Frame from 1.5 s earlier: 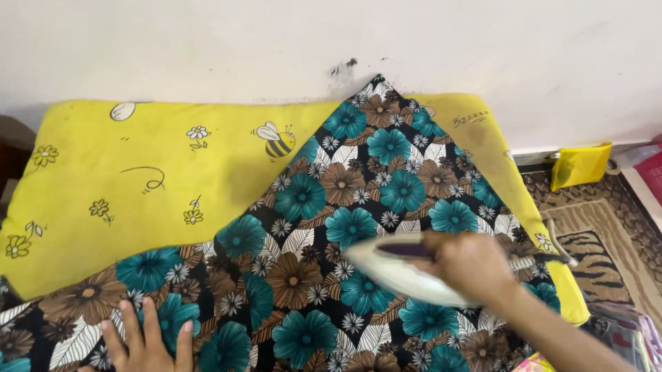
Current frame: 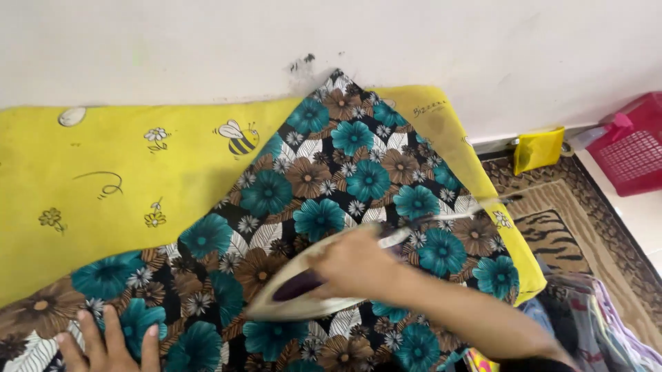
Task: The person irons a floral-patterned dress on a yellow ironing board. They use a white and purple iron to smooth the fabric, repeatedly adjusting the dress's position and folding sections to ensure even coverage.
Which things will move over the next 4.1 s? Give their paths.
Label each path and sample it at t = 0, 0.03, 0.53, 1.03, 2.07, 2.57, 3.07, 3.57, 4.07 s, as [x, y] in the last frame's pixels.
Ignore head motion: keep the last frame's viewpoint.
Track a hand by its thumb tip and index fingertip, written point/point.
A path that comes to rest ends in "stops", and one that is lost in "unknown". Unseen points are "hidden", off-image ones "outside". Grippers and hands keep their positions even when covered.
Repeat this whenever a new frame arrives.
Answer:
white and purple iron: [319, 284] [305, 287] [352, 290] [249, 187] [437, 245] [475, 146] [439, 120] [458, 128] [458, 128]
black floral dress: [310, 253] [310, 253] [310, 253] [310, 253] [310, 253] [310, 253] [310, 253] [316, 249] [298, 211]
right hand: [298, 297]/[336, 272] [283, 306]/[313, 278] [330, 310]/[364, 290] [221, 180]/[247, 162] [422, 234]/[441, 218] [465, 122]/[492, 122] [421, 102]/[441, 98] [372, 116]/[376, 81] [370, 70]/[371, 51]

